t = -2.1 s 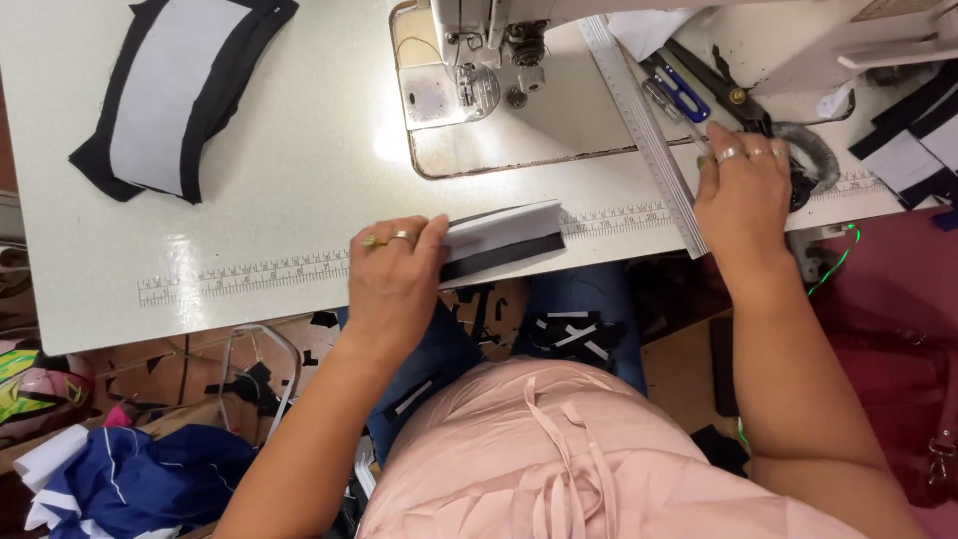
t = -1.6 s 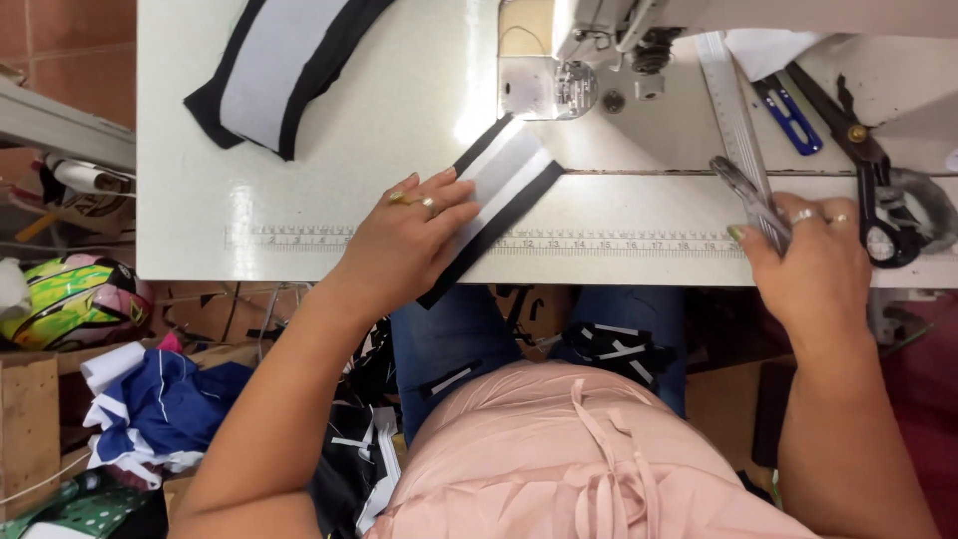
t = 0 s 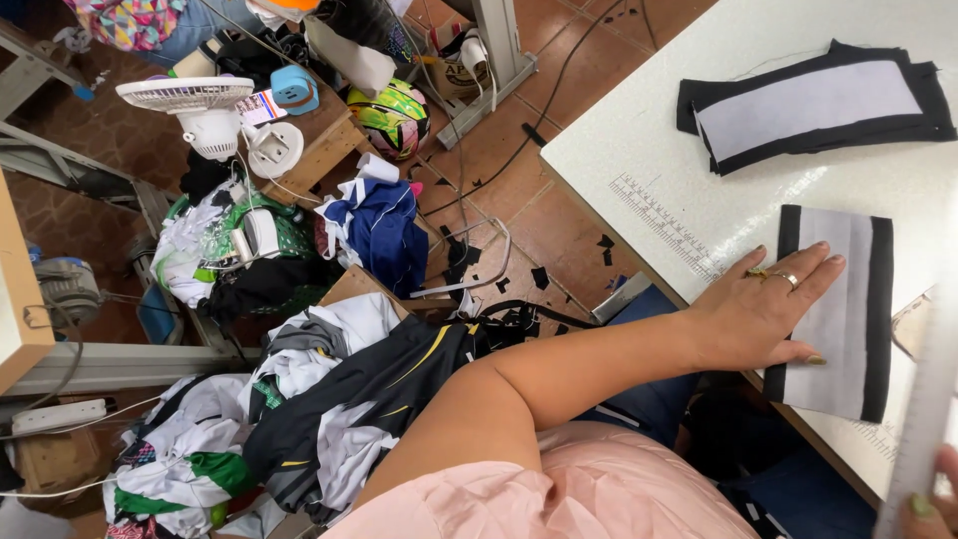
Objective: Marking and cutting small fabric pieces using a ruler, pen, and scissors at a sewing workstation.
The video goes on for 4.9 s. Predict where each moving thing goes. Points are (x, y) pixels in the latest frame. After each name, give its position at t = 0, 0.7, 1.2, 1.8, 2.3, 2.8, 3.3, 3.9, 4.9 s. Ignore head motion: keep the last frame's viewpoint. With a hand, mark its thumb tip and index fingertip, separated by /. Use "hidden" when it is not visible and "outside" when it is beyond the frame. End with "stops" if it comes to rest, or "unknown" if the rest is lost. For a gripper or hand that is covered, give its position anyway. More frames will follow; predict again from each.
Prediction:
metal ruler: (925, 397) (800, 372) (826, 358) (843, 355) (837, 356) (826, 356) (827, 355) (824, 350) (818, 352)
clear ballpoint pen: hidden (885, 496) (913, 353) (932, 354) (927, 352) outside (939, 277) outside (941, 277)
left hand: (812, 359)/(834, 261) (790, 378)/(811, 290) (808, 378)/(825, 283) (824, 377)/(836, 282) (821, 376)/(833, 282) stops
right hand: (915, 497)/(944, 449) (854, 504)/(839, 457) (889, 384)/(890, 363) (885, 392)/(890, 377) (886, 390)/(890, 378) (899, 270)/(920, 265) (902, 250)/(901, 241) (929, 496)/(894, 464) (914, 255)/(902, 240)

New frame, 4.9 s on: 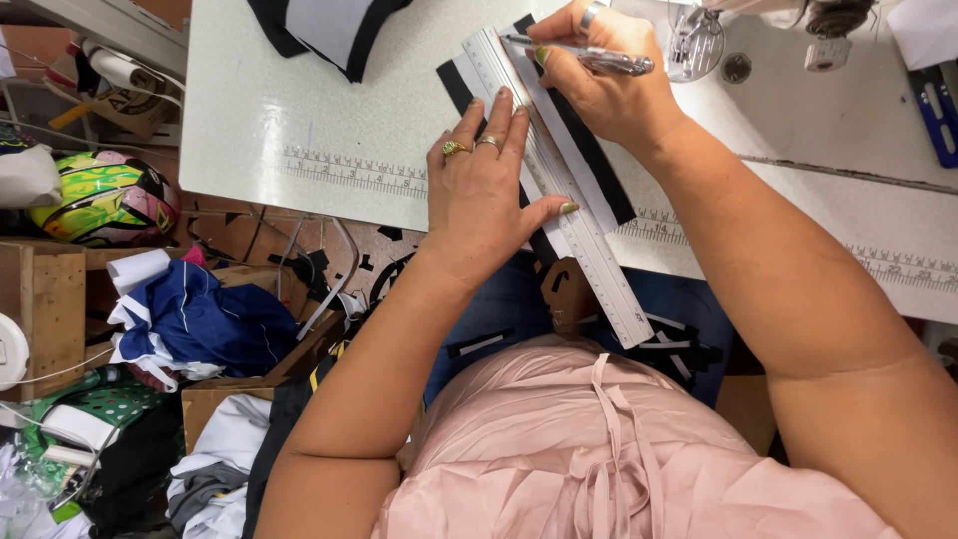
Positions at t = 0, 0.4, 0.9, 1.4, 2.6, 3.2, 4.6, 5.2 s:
black fabric piece with white interfacing: (537, 138) (537, 138) (537, 138) (537, 138) (555, 216) outside outside outside
black fabric piece with white interfacing: (337, 27) (337, 27) (337, 27) (337, 27) outside (560, 60) (515, 152) (506, 171)
metal ruler: (557, 187) (554, 183) (556, 183) (573, 199) (844, 162) stops
clear ballpoint pen: (581, 54) (696, 245) (637, 147) (655, 316) (612, 238) outside (937, 206) (923, 146)
left hand: (571, 201)/(521, 107) (571, 203)/(522, 109) (568, 201)/(523, 108) (577, 208)/(533, 113) outside (476, 71)/(514, 19) (541, 167)/(539, 128) (546, 180)/(543, 142)
right hand: (547, 49)/(533, 37) (651, 239)/(632, 219) (590, 135)/(582, 123) (647, 319)/(632, 246) (643, 250)/(647, 246) outside (938, 229)/(946, 191) (856, 249)/(863, 216)

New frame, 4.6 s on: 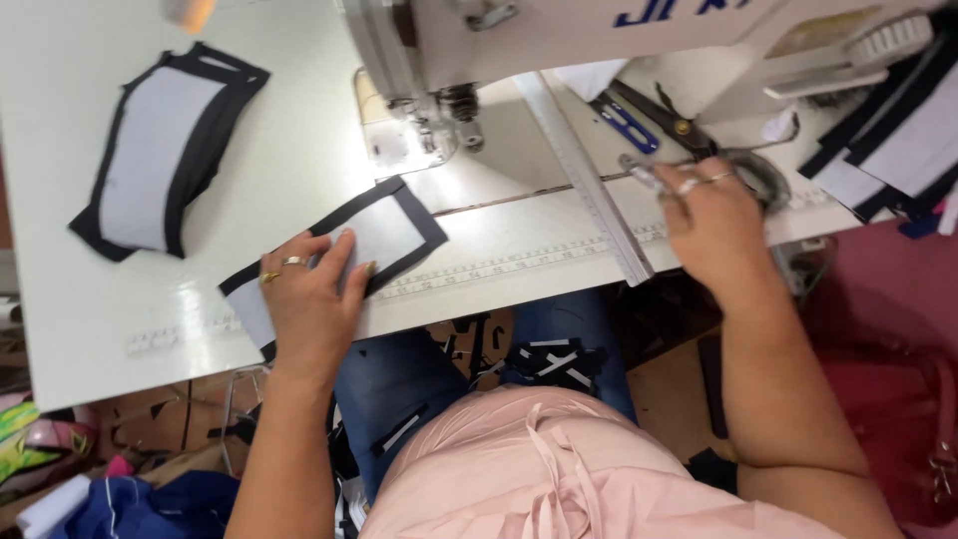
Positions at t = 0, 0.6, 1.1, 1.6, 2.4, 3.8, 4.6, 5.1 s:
black fabric piece with white interfacing: (337, 262) (334, 280) (331, 281) (331, 281) (330, 301) (331, 292) (348, 303) (334, 306)
clear ballpoint pen: (656, 183) (628, 146) stops
large black scissors: (692, 138) (692, 138) (692, 138) (693, 141) (531, 357) (473, 327) (456, 319) (506, 304)
left hand: (367, 264)/(349, 236) (369, 275)/(349, 248) (392, 267)/(366, 222) (395, 268)/(366, 224) (394, 294)/(352, 248) (399, 291)/(351, 242) (421, 306)/(374, 254) (415, 319)/(384, 261)
right hand: (667, 198)/(660, 170) (618, 235)/(610, 210) (645, 235)/(638, 218) (740, 215)/(734, 139) (578, 421)/(558, 372) (513, 393)/(517, 346) (489, 380)/(498, 341) (538, 361)/(538, 329)

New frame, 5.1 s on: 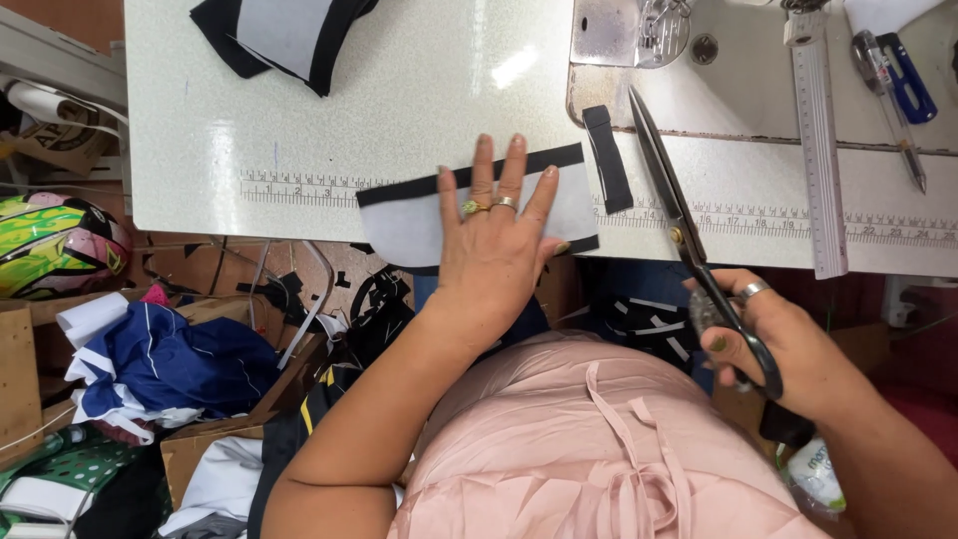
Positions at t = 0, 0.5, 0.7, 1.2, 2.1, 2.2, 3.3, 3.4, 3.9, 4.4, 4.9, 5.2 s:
black fabric piece with white interfacing: (479, 207) (497, 192) (510, 187) (540, 170) (582, 194) (583, 193) (584, 192) (584, 190) (584, 189) (584, 191) (596, 191) (595, 189)
large black scissors: (696, 262) (909, 217) outside (957, 116) (952, 131) stops
left hand: (557, 246)/(551, 171) (569, 242)/(581, 171) (585, 225)/(596, 159) (572, 277)/(569, 186) (512, 205)/(506, 200) (511, 203)/(506, 198) (497, 196)/(533, 182) (494, 198)/(529, 181) (501, 196)/(522, 178) (584, 297)/(553, 205) (552, 274)/(536, 205) (540, 254)/(534, 202)
right hand: (694, 332)/(688, 294) outside/(938, 246) (916, 277)/outside (954, 212)/outside (650, 206)/(643, 203) (650, 204)/(643, 199) (583, 259)/(568, 212) (580, 262)/(567, 213) (577, 264)/(565, 211) (579, 266)/(572, 209) (609, 292)/(624, 211) (554, 303)/(561, 214)

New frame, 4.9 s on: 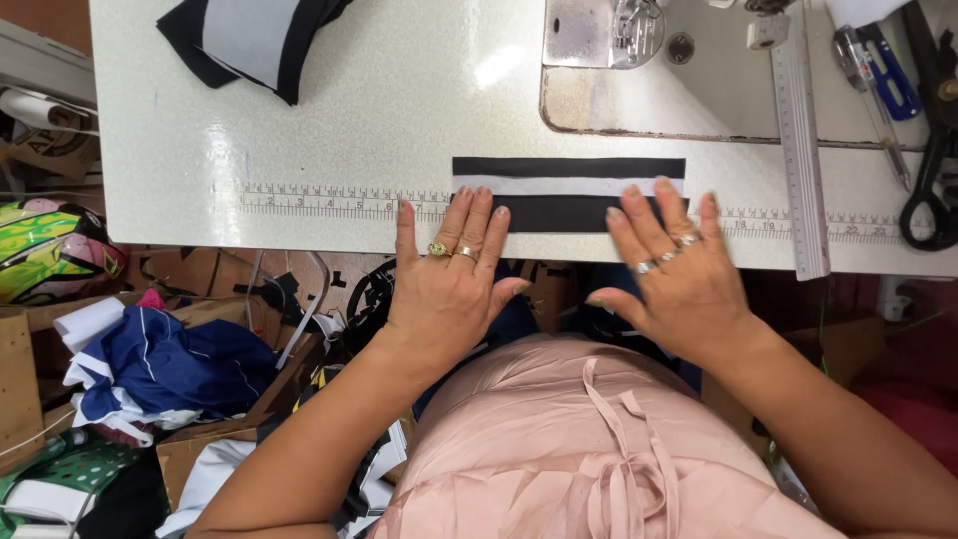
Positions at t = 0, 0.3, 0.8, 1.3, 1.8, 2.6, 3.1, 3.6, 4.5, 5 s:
black fabric piece with white interfacing: (569, 195) (567, 193) (578, 192) (591, 166) (574, 230) (577, 219) stops
left hand: (528, 278)/(508, 209) (514, 259)/(506, 206) (517, 192)/(531, 167) (532, 171)/(538, 183) (518, 249)/(522, 243) (512, 210)/(508, 204) (512, 210)/(508, 202) (573, 261)/(568, 206) (566, 293)/(545, 213) (557, 289)/(544, 215)
right hand: (585, 296)/(599, 214) (528, 309)/(534, 218) (629, 209)/(640, 179) (631, 175)/(645, 188) (648, 249)/(638, 245) (648, 208)/(644, 198) (557, 279)/(554, 220) (554, 286)/(556, 220) (623, 288)/(633, 225) (609, 291)/(635, 214)

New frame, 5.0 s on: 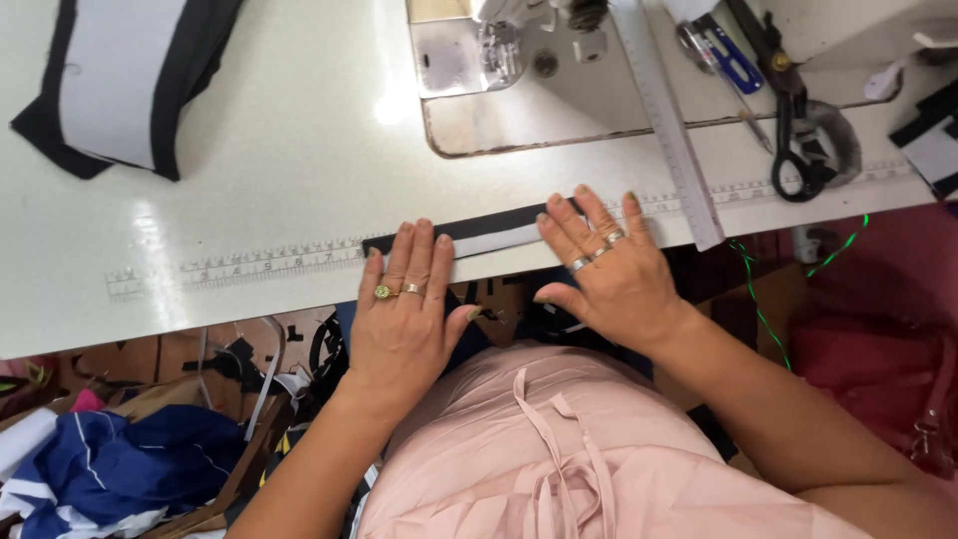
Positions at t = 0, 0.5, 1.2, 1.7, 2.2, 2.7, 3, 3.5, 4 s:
black fabric piece with white interfacing: (479, 234) (462, 195) (368, 170) (411, 171) (403, 173) stops
metal ruler: (666, 120) (656, 121) (641, 214) (452, 220) (437, 231) (439, 220) stops
left hand: (479, 303)/(449, 236) (439, 225)/(423, 211) (374, 223)/(355, 172) (436, 219)/(380, 161) (447, 228)/(377, 166) (450, 224)/(375, 162) stops
right hand: (529, 294)/(535, 218) (686, 239)/(691, 203) (753, 335)/(730, 276) (553, 331)/(529, 268) (502, 194)/(482, 166) (501, 197)/(478, 171) stops

